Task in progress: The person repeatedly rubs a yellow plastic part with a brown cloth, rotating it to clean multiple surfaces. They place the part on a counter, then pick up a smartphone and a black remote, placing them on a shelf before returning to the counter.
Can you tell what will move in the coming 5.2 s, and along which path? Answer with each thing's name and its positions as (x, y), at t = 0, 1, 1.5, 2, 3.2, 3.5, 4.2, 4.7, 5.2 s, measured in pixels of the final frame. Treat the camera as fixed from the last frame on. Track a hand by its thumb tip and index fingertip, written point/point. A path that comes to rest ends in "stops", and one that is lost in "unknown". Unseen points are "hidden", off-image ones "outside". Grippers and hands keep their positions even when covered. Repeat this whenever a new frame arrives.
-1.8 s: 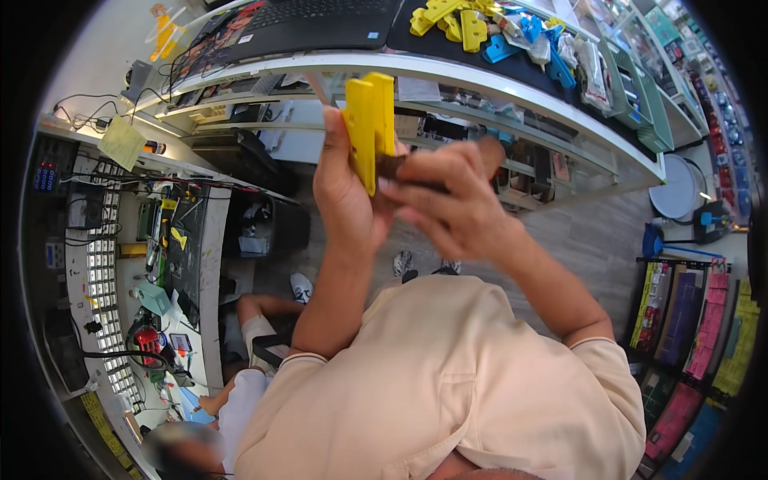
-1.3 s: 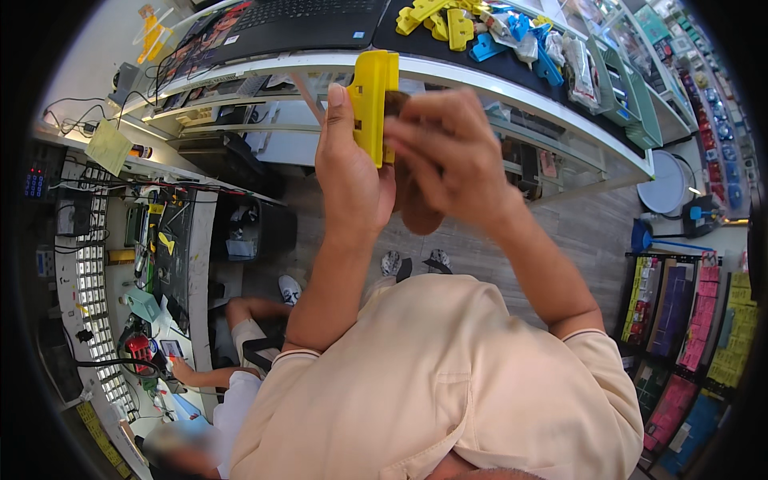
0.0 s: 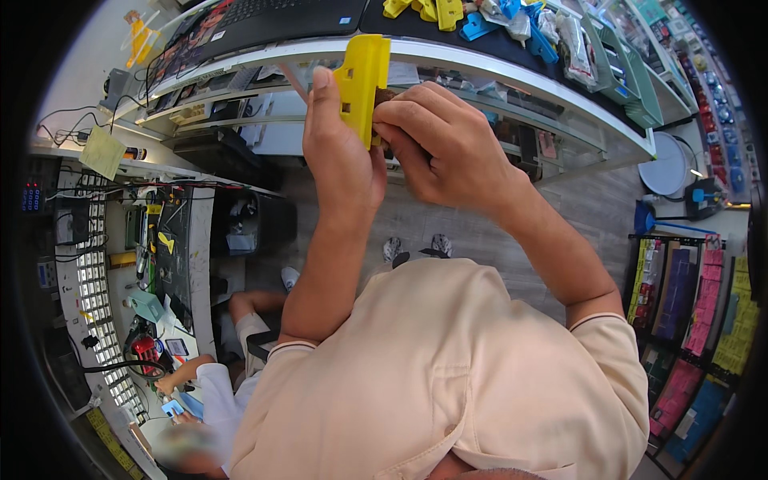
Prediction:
yellow plastic clamp: (365, 86) (379, 77) (343, 92) (362, 94) (377, 65) (377, 79) (431, 129) (383, 92) (390, 109)
brown cloth: (390, 120) (420, 157) (430, 134) (404, 135) (421, 147) (422, 160) (453, 177) (459, 174) (465, 95)
left hand: (312, 67)/(351, 63) (313, 64)/(366, 62) (303, 54)/(370, 66) (324, 59)/(370, 48) (340, 31)/(371, 35) (346, 47)/(383, 58) (443, 170)/(422, 86) (320, 84)/(365, 67) (333, 70)/(413, 81)
right hand: (385, 133)/(381, 120) (390, 118)/(396, 96) (425, 72)/(435, 51) (389, 135)/(384, 100) (405, 130)/(419, 84) (412, 144)/(412, 123) (457, 88)/(423, 94) (482, 104)/(445, 96) (452, 70)/(451, 39)

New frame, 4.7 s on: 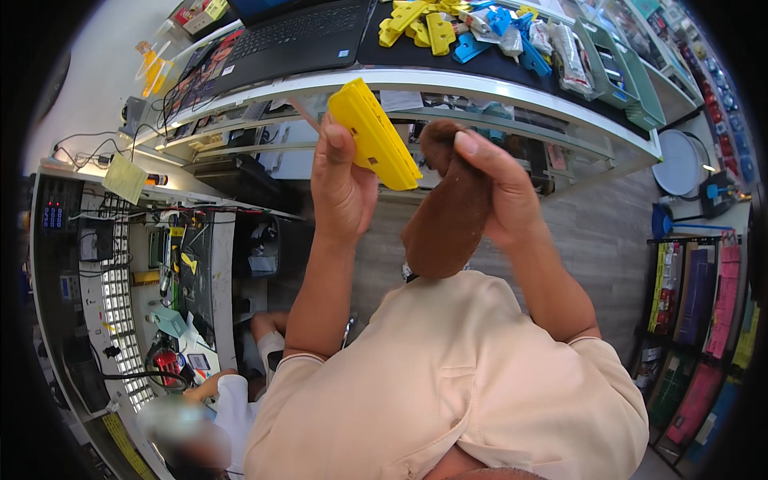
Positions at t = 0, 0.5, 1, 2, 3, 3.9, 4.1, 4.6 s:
yellow plastic clamp: (373, 134) (379, 150) (390, 148) (404, 129) (389, 132) (388, 135) (378, 116) (358, 89)
brown cloth: (450, 204) (443, 133) (431, 174) (471, 176) (432, 130) (465, 184) (406, 151) (456, 148)
left hand: (316, 133)/(357, 110) (326, 119)/(399, 121) (338, 110)/(398, 104) (360, 88)/(407, 83) (339, 93)/(391, 82) (337, 95)/(380, 79) (340, 94)/(384, 81) (318, 56)/(364, 66)
right hand: (466, 137)/(435, 130) (429, 111)/(427, 80) (426, 145)/(413, 122) (443, 95)/(433, 80) (434, 129)/(421, 114) (427, 97)/(415, 79) (420, 157)/(407, 144) (426, 86)/(420, 63)

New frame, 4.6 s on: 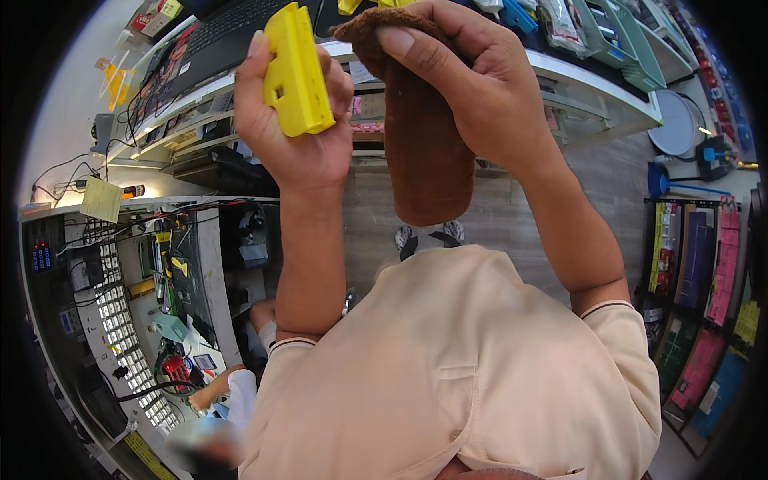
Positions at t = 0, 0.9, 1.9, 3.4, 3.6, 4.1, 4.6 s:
yellow plastic clamp: (296, 72) (360, 82) (359, 107) (444, 107) (438, 107) (499, 89) (508, 99)
brown cloth: (422, 126) (405, 163) (412, 177) (498, 160) (516, 152) (551, 139) (570, 149)
left hand: (245, 44)/(300, 44) (315, 54)/(349, 41) (298, 76)/(366, 64) (434, 118)/(425, 95) (427, 115)/(416, 85) (499, 106)/(465, 67) (516, 123)/(464, 69)
right hand: (373, 55)/(368, 28) (390, 126)/(381, 96) (412, 164)/(409, 134) (482, 136)/(485, 129) (520, 113)/(501, 107) (534, 115)/(535, 98) (551, 123)/(531, 95)

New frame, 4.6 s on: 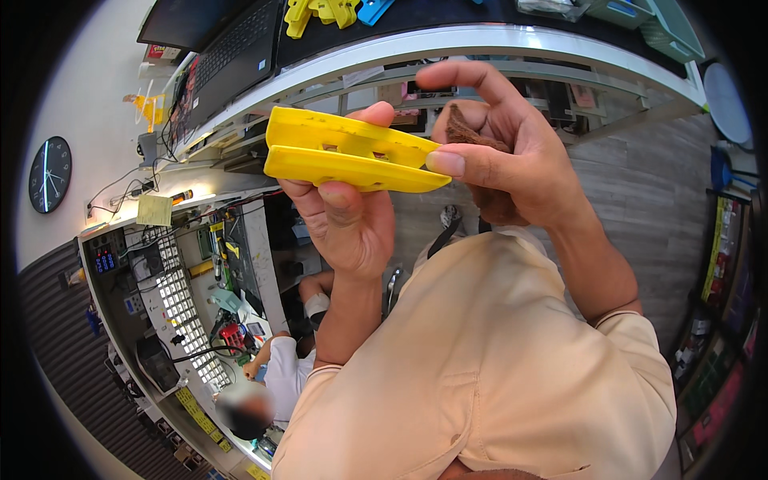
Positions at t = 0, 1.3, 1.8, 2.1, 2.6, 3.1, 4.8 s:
yellow plastic clamp: (354, 151) (357, 171) (362, 185) (375, 189) (374, 213) (368, 208) (393, 214)
brown cloth: (486, 180) (492, 194) (489, 206) (488, 215) (453, 188) (443, 179) (450, 171)
left hand: (325, 201)/(303, 134) (324, 221)/(291, 137) (342, 240)/(298, 149) (364, 240)/(317, 152) (371, 255)/(322, 185) (369, 259)/(329, 194) (397, 249)/(360, 217)
right hand: (442, 154)/(429, 113) (440, 167)/(439, 156) (431, 173)/(443, 163) (415, 182)/(448, 171) (395, 211)/(381, 184) (390, 209)/(376, 190) (388, 196)/(389, 187)

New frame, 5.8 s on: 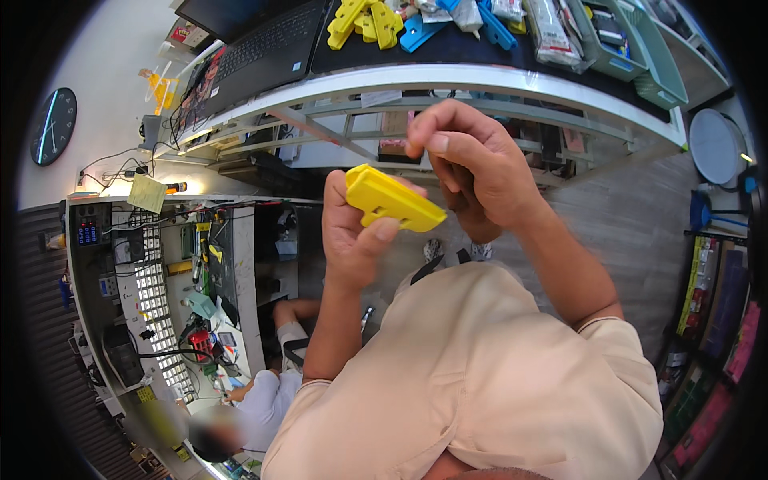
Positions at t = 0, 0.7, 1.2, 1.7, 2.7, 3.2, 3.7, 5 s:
yellow plastic clamp: (392, 200) (316, 168) (296, 155) (277, 175) (244, 187) (254, 161) (294, 104) hidden
brown cloth: (470, 204) (389, 204) (325, 221) (302, 183) (243, 189) (277, 237) (384, 236) (592, 173)
left hand: (393, 225)/(377, 181) (295, 172)/(314, 140) (263, 162)/(290, 123) (280, 180)/(265, 150) (224, 190)/(240, 148) (224, 164)/(250, 132) (271, 91)/(307, 62) (343, 29)/(324, 22)
right hand: (429, 130)/(417, 144) (387, 131)/(364, 81) (316, 172)/(300, 161) (263, 103)/(272, 95) (238, 168)/(225, 149) (258, 194)/(254, 182) (418, 191)/(409, 184) (593, 145)/(575, 153)

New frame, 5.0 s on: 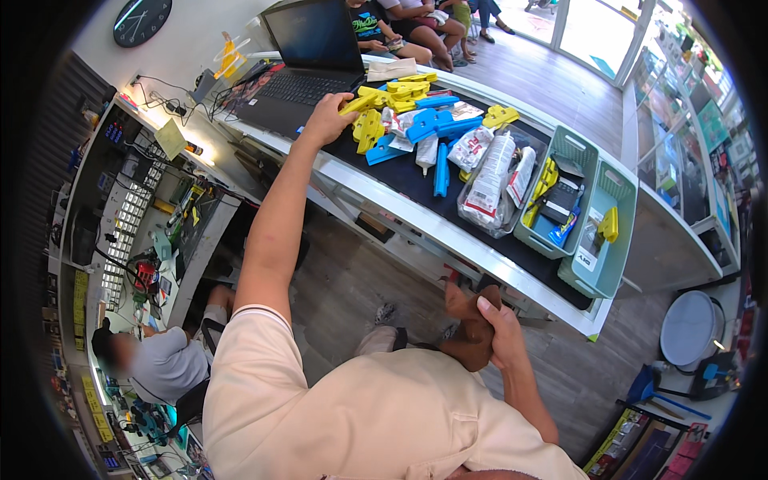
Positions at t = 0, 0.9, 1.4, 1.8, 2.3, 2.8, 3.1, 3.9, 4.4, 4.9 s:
brown cloth: (470, 324) (255, 224) (241, 249) (272, 226) (245, 235) (247, 219) (245, 194) (241, 221) (224, 253) (220, 259)
yellow plastic clamp: (356, 106) (246, 208) (239, 210) (251, 215) (245, 203) (242, 200) (240, 200) (234, 220) (217, 228) (211, 229)
left hand: (356, 112)/(349, 97) (242, 233)/(261, 190) (242, 246)/(257, 196) (249, 253)/(256, 194) (260, 233)/(233, 182) (255, 224)/(223, 179) (253, 225)/(221, 179) (218, 225)/(237, 197) (200, 224)/(212, 215) (201, 229)/(206, 231)
right hand: (482, 302)/(467, 301) (252, 192)/(249, 186) (239, 214)/(234, 209) (258, 190)/(265, 187) (237, 218)/(243, 209) (242, 212)/(236, 202) (243, 202)/(242, 191) (230, 207)/(241, 190) (216, 226)/(226, 206) (215, 227)/(218, 219)

